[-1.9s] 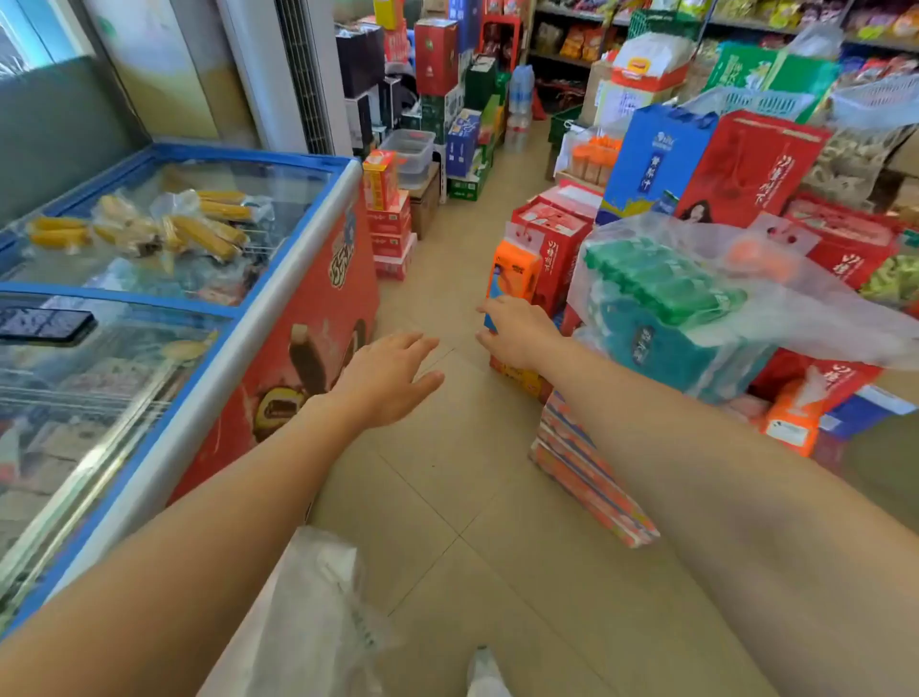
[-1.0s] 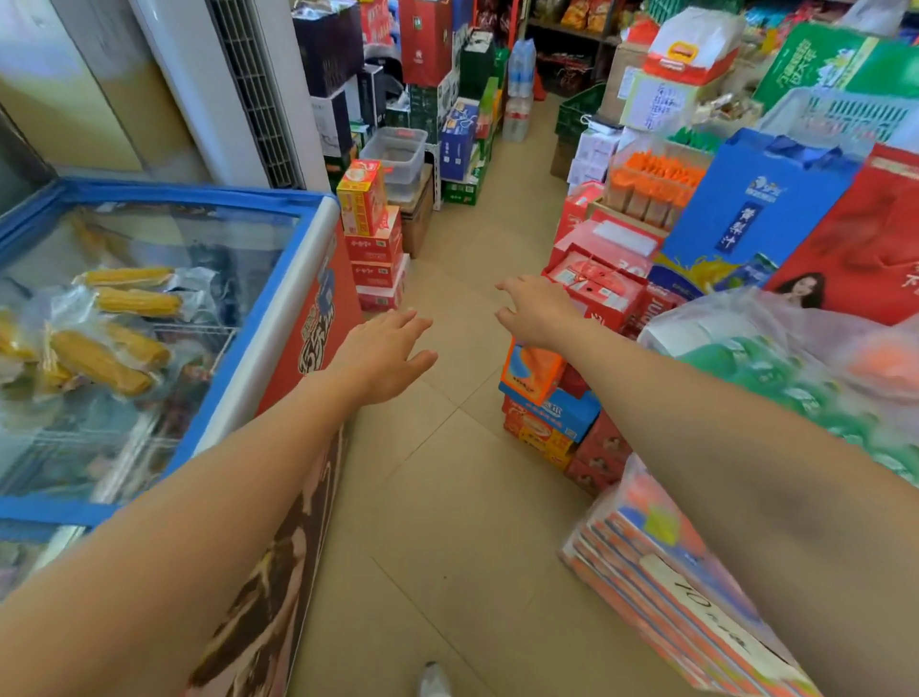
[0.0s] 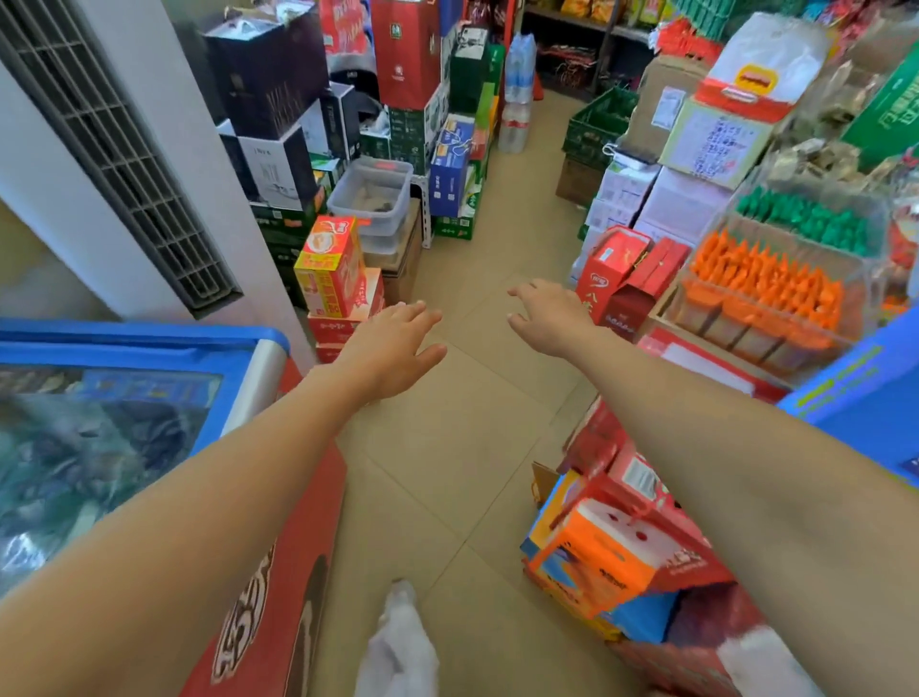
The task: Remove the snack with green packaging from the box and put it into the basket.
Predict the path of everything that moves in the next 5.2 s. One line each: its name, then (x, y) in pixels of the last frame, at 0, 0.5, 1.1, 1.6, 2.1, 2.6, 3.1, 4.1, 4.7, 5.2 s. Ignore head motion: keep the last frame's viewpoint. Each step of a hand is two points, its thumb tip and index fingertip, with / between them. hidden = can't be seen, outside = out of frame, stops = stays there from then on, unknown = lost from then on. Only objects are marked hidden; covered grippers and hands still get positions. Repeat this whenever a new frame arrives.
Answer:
green-wrapped cracker packet: hidden hidden hidden hidden hidden hidden (792, 227) (820, 219) (833, 194) outside
left hand: (445, 343)/(439, 304) (436, 208)/(438, 188) (497, 118)/(500, 108) (546, 90)/(554, 84) (650, 102)/(670, 98) (737, 145)/(761, 147) (785, 175)/(812, 178) (825, 194)/(836, 208) (836, 165)/(833, 181) outside
right hand: (512, 309)/(513, 286) (488, 206)/(493, 194) (532, 131)/(536, 124) (575, 111)/(582, 106) (680, 132)/(691, 133) (760, 177)/(777, 179) (793, 213)/(810, 219) (846, 205)/(843, 206) (859, 182)/(859, 192) outside

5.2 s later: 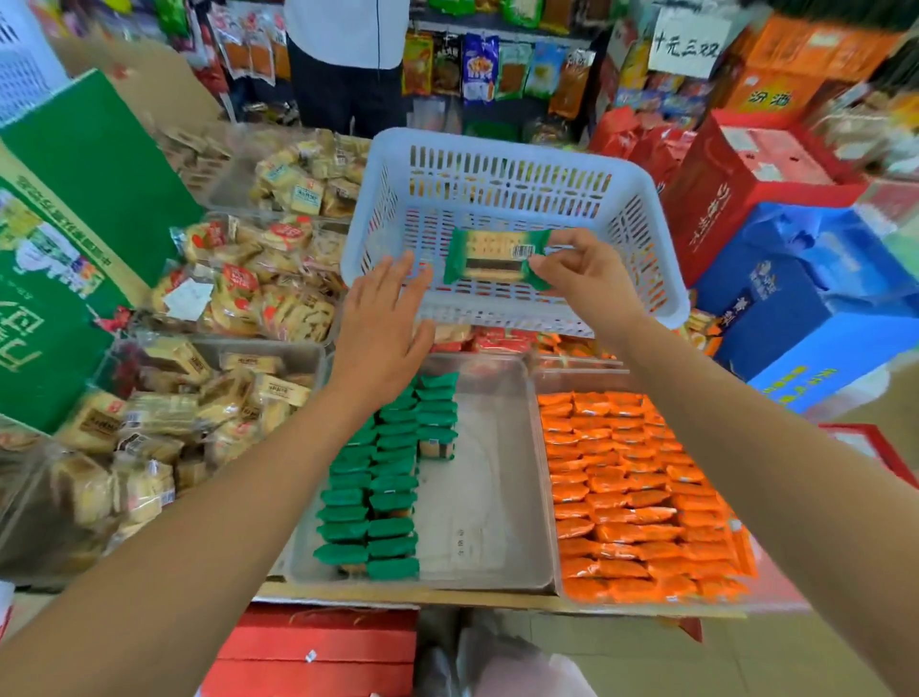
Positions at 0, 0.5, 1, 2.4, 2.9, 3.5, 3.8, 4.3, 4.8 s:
green-wrapped cracker packet: (497, 257) (447, 279) (441, 286) stops
green-wrapped cracker packet: (437, 438) (437, 438) (437, 438) (451, 400) (466, 410) (470, 412) (470, 414) (458, 424) (448, 434)
left hand: (427, 315)/(423, 267) (416, 331)/(425, 288) (404, 342)/(406, 292) (434, 414)/(433, 412) (413, 400)/(441, 418) (440, 422)/(422, 395) (436, 425)/(423, 419) (454, 444)/(455, 426) (402, 485)/(409, 427)
right hand: (531, 260)/(540, 251) (462, 269)/(473, 259) (447, 243)/(433, 247) (485, 384)/(482, 393) (500, 390)/(491, 385) (500, 411)/(499, 385) (500, 413)/(501, 396) (493, 419)/(477, 397) (447, 443)/(457, 429)

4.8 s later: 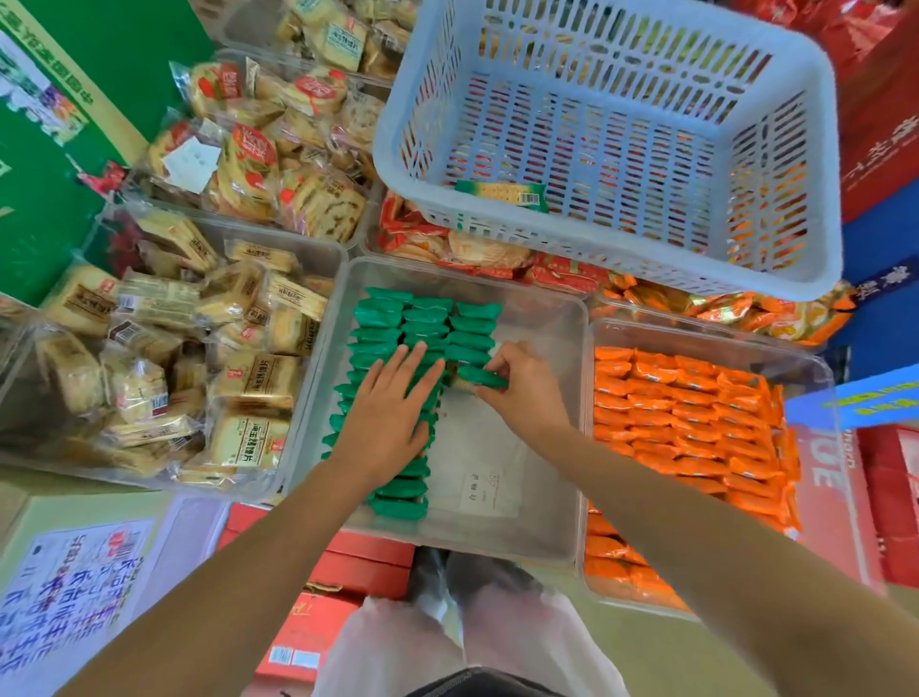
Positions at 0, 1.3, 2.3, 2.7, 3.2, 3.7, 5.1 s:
green-wrapped cracker packet: (467, 355) (518, 332) (502, 401) (498, 402) (501, 379) (491, 382) (474, 360)
left hand: (418, 425)/(435, 363) (448, 416)/(457, 364) (454, 404)/(470, 403) (469, 434)/(475, 400) (455, 400)/(457, 390) (468, 397)/(450, 372) (450, 420)/(460, 366)
right hand: (477, 388)/(490, 375) (553, 326)/(555, 321) (552, 371)/(537, 380) (548, 383)/(533, 379) (544, 393)/(540, 358) (538, 386)/(538, 348) (480, 372)/(488, 354)

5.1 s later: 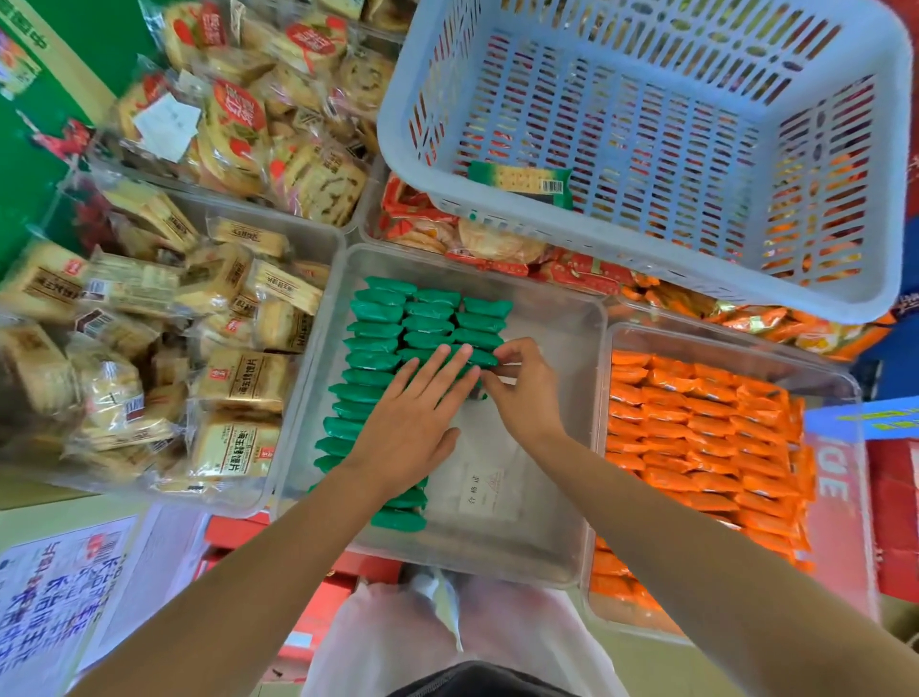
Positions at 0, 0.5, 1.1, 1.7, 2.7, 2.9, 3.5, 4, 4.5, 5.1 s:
green-wrapped cracker packet: (477, 339) (475, 340) (522, 328) (532, 390) (514, 393) (510, 406) (541, 349) (515, 332) (481, 342) (482, 340)
left hand: (453, 425)/(466, 367) (456, 422)/(466, 367) (476, 353)/(460, 336) (481, 414)/(496, 380) (477, 424)/(456, 383) (479, 433)/(459, 399) (469, 363)/(467, 369) (456, 424)/(464, 366) (446, 428)/(460, 368) (456, 405)/(466, 348)
right hand: (487, 374)/(496, 356) (493, 338)/(490, 329) (585, 328)/(574, 326) (593, 361)/(576, 358) (567, 413)/(568, 376) (558, 428)/(562, 404) (566, 362)/(582, 347) (528, 338)/(541, 323) (495, 375)/(499, 336) (504, 354)/(505, 328)

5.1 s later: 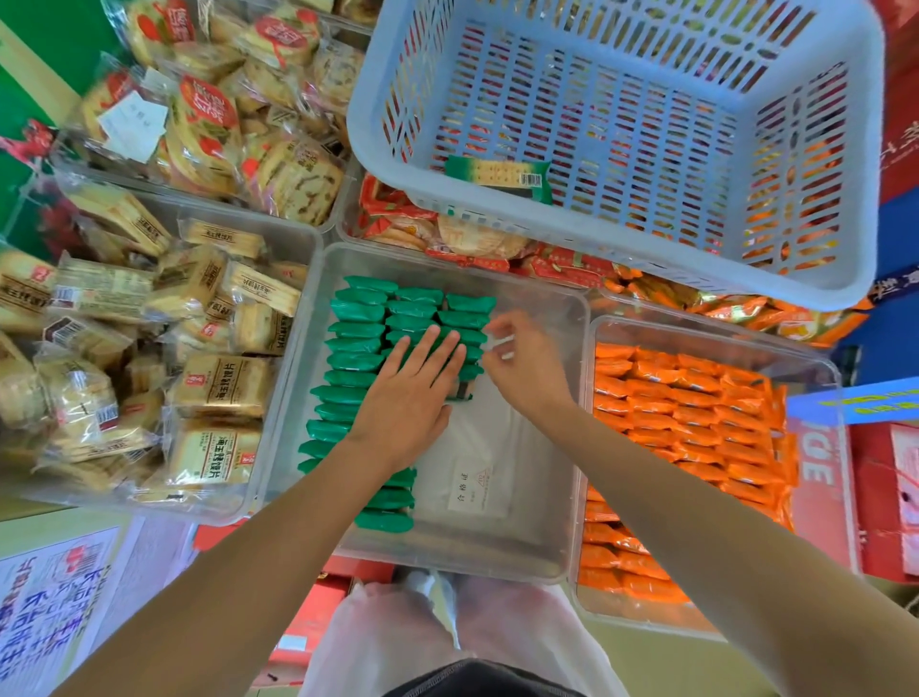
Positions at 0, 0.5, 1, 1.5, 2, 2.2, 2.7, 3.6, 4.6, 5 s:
green-wrapped cracker packet: (464, 319) (465, 312) (512, 315) (497, 391) (492, 380) (492, 370) (473, 373) (518, 344) (461, 318) (461, 318)
left hand: (442, 403)/(450, 346) (445, 401)/(454, 340) (463, 363)/(453, 323) (463, 377)/(473, 378) (435, 371)/(454, 370) (444, 360)/(469, 361) (461, 411)/(439, 344) (426, 399)/(437, 369) (444, 389)/(456, 326) (444, 383)/(457, 331)
right hand: (489, 351)/(489, 324) (483, 310)/(478, 307) (567, 319)/(566, 311) (557, 358)/(545, 368) (559, 354)/(544, 350) (555, 351)/(540, 345) (522, 377)/(523, 343) (552, 350)/(570, 334) (467, 370)/(474, 351) (490, 311)/(485, 295)

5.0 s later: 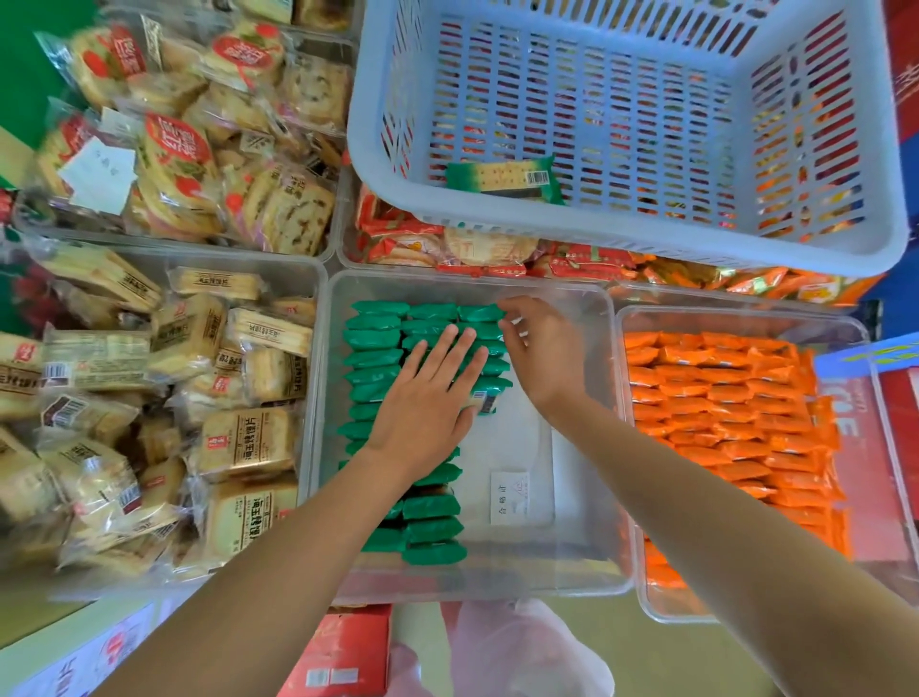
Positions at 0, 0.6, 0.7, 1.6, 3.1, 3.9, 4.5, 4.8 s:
green-wrapped cracker packet: (482, 312) (511, 310) (525, 305) (518, 396) (499, 402) (542, 310) (482, 319) (482, 320)
left hand: (472, 400)/(477, 343) (468, 406)/(476, 350) (471, 401)/(478, 345) (459, 390)/(483, 397) (468, 433)/(447, 359) (488, 384)/(480, 321) (471, 396)/(475, 338) (471, 399)/(472, 339)
right hand: (508, 318)/(500, 301) (543, 314)/(537, 303) (569, 313)/(570, 304) (577, 363)/(573, 387) (552, 402)/(545, 374) (552, 326)/(570, 306) (505, 339)/(502, 314) (481, 384)/(504, 318)

